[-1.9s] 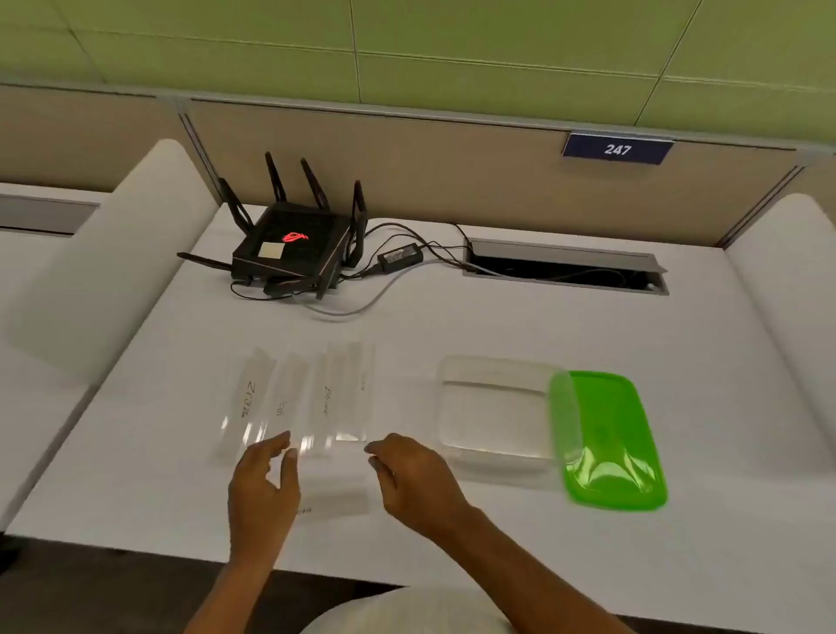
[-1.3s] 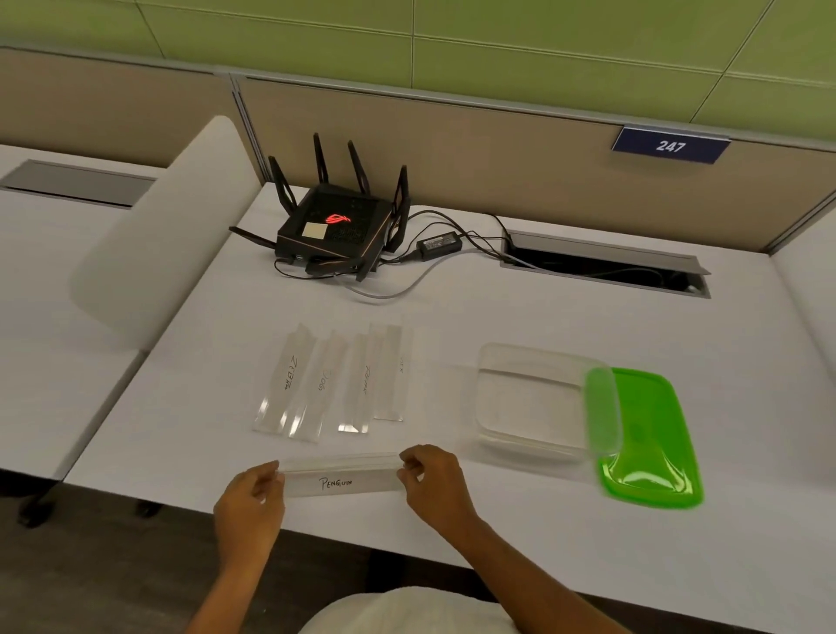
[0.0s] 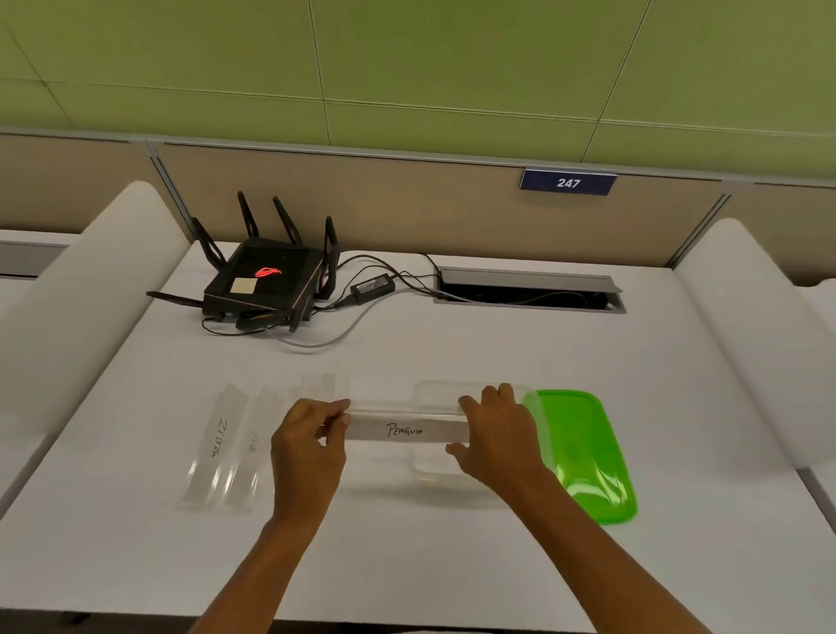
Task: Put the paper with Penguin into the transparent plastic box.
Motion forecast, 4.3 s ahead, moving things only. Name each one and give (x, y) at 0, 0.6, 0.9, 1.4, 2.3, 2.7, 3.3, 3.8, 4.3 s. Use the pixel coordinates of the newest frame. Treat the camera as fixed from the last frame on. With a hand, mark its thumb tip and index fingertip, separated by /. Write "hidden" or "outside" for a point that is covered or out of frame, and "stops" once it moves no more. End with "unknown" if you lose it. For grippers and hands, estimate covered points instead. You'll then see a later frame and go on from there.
paper strip labelled Penguin: (405, 426) (476, 411) (476, 409) (478, 410) (472, 412) (470, 411) (465, 411) (465, 414) (479, 415)
left hand: (342, 420)/(345, 403) (421, 393)/(425, 382) (423, 398)/(426, 386) (435, 406)/(427, 396) (459, 427)/(438, 423) (463, 428)/(447, 411) (467, 460)/(471, 454) (453, 443)/(451, 432) (345, 420)/(327, 397)
right hand: (446, 457)/(467, 424) (511, 439)/(536, 418) (513, 436)/(538, 417) (525, 425)/(518, 407) (505, 405)/(492, 399) (505, 409)/(489, 399) (515, 428)/(503, 414) (492, 427)/(494, 414) (390, 426)/(395, 401)

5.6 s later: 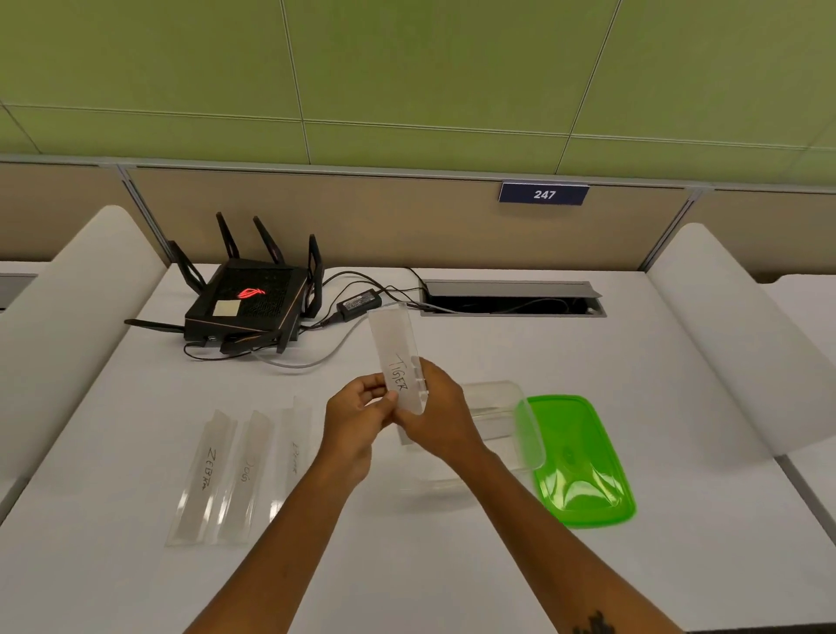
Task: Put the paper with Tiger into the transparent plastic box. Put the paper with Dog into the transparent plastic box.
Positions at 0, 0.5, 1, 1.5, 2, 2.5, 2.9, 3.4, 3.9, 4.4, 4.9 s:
paper strip labelled Tiger: (398, 366) (452, 367) (467, 401) (462, 420) (465, 423) (463, 424) (443, 429) (461, 426) stops
paper strip labelled Dog: (246, 476) (246, 476) (246, 476) (246, 476) (246, 476) (246, 476) (246, 476) (246, 476) (246, 476) (242, 447) (283, 388)
left hand: (394, 393)/(389, 379) (427, 371)/(417, 354) (447, 408)/(426, 385) (446, 423)/(413, 407) (449, 424)/(434, 429) (448, 424)/(433, 429) (420, 408)/(411, 398) (293, 424)/(295, 415) (244, 465)/(236, 452) (235, 460)/(235, 459) (277, 398)/(268, 390)
right hand: (390, 399)/(404, 364) (471, 411)/(468, 356) (508, 415)/(481, 385) (494, 419)/(472, 396) (491, 420)/(471, 407) (490, 431)/(467, 405) (451, 424)/(457, 396) (359, 438)/(360, 412) (293, 502)/(295, 475) (288, 494)/(294, 470) (274, 440)/(302, 386)

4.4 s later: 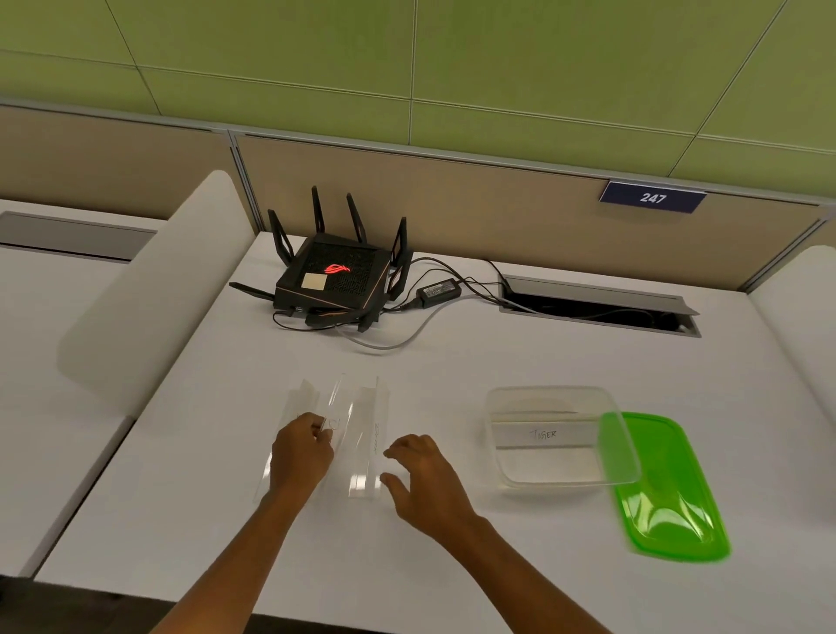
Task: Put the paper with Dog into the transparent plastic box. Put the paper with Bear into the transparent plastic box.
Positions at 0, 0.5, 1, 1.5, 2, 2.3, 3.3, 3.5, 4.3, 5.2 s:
paper strip labelled Dog: (330, 421) (387, 371) (477, 363) (548, 366) (555, 430) (552, 443) (553, 469) stops
left hand: (325, 432)/(324, 431) (382, 380)/(371, 370) (477, 384)/(470, 373) (531, 369)/(524, 360) (536, 412)/(531, 403) (543, 435)/(528, 424) (551, 453)/(521, 450) (553, 451)/(522, 451) (432, 402)/(429, 400) (373, 422)/(369, 413)
right hand: (381, 475)/(385, 452) (379, 421)/(405, 371) (471, 395)/(485, 354) (553, 411)/(557, 358) (585, 450)/(561, 411) (585, 459)/(559, 425) (576, 465)/(566, 446) (578, 468)/(563, 447) (517, 416)/(511, 391) (423, 445)/(425, 416)

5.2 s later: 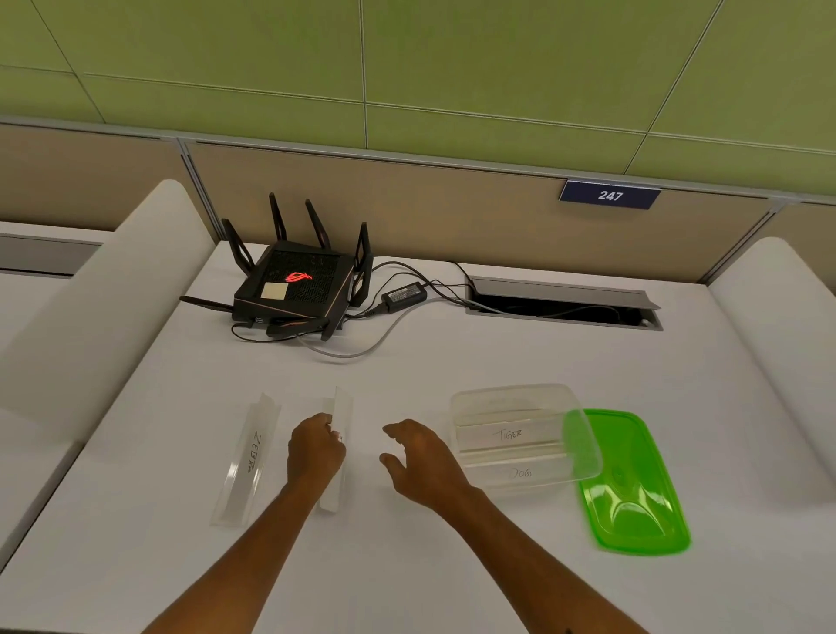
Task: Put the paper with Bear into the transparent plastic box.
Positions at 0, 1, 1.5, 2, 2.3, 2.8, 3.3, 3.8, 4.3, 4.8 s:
paper strip labelled Bear: (336, 447) (436, 371) (510, 392) (518, 442) (518, 454) (520, 466) (518, 472) stops
left hand: (333, 434)/(330, 425) (430, 386)/(424, 369) (464, 391)/(461, 376) (494, 430)/(483, 418) (506, 446)/(488, 431) (510, 453)/(481, 444) (504, 462)/(486, 454) (499, 457)/(481, 449) (397, 411)/(400, 416) (270, 448)/(258, 428)
right hand: (382, 455)/(385, 426) (428, 396)/(440, 350) (523, 419)/(514, 372) (545, 455)/(524, 419) (545, 461)/(522, 433) (531, 470)/(518, 443) (529, 472)/(514, 443) (531, 476)/(517, 444) (476, 405)/(479, 393) (378, 449)/(380, 427)

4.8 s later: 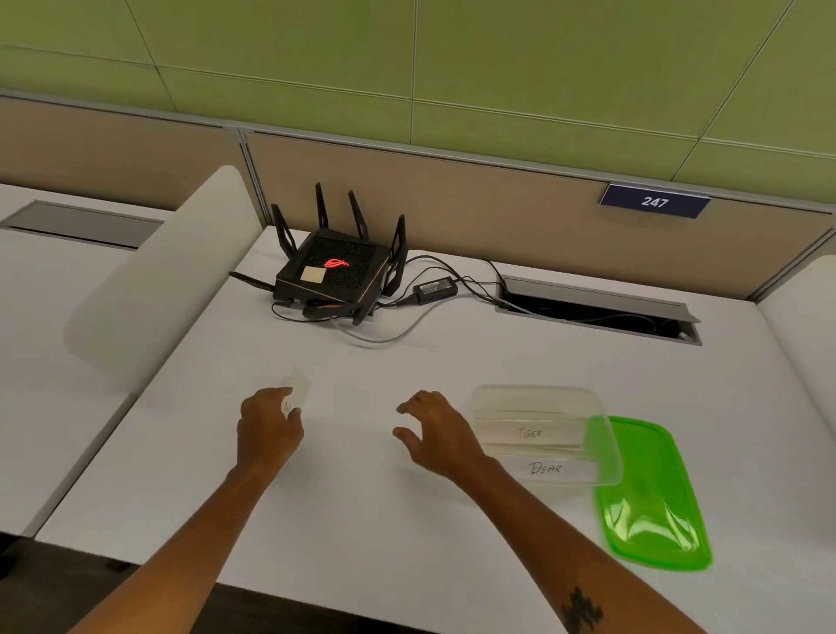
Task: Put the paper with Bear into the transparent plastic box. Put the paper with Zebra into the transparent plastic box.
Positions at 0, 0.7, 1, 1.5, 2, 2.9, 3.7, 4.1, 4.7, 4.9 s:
paper strip labelled Zebra: (287, 399) (288, 409) (317, 396) (407, 363) (500, 354) (533, 446) (536, 465) (534, 467) (546, 469) (546, 469)
left hand: (299, 417)/(289, 397) (279, 416)/(283, 409) (308, 394)/(308, 384) (400, 371)/(402, 360) (482, 354)/(480, 343) (504, 433)/(496, 433) (507, 456)/(500, 453) (504, 460)/(499, 456) (531, 455)/(524, 429) (542, 478)/(541, 453)
right hand: (398, 427)/(401, 407) (362, 448)/(369, 430) (352, 433)/(366, 408) (390, 389)/(412, 355) (489, 386)/(510, 344) (561, 471)/(543, 427) (558, 469)/(553, 453) (557, 467)/(550, 446) (625, 443)/(629, 424) (637, 509)/(640, 486)

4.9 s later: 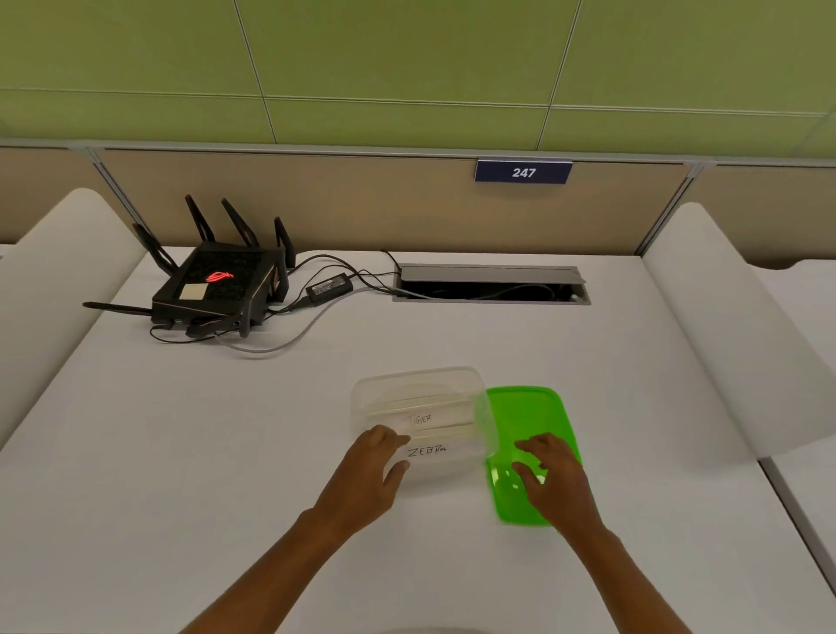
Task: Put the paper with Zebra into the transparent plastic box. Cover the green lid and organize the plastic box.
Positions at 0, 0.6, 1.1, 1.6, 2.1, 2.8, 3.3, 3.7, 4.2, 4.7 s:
green plastic lid: (533, 454) (537, 450) (574, 389) (483, 368) (433, 399) (425, 416) stops
left hand: (408, 462)/(410, 437) (398, 477)/(412, 465) (402, 458)/(410, 438) (398, 370)/(390, 334) (360, 396)/(356, 381) (357, 414)/(353, 402) (357, 412)/(360, 400) (356, 384)/(361, 385) (358, 384)/(361, 383) (353, 423)/(350, 429)
right hand: (515, 473)/(516, 450) (519, 529)/(518, 522) (618, 438)/(610, 422) (582, 337)/(571, 331) (488, 362)/(489, 356) (472, 381)/(479, 379) (477, 381)/(479, 376) (472, 368)/(472, 366) (472, 374)/(474, 373) (483, 406)/(499, 450)

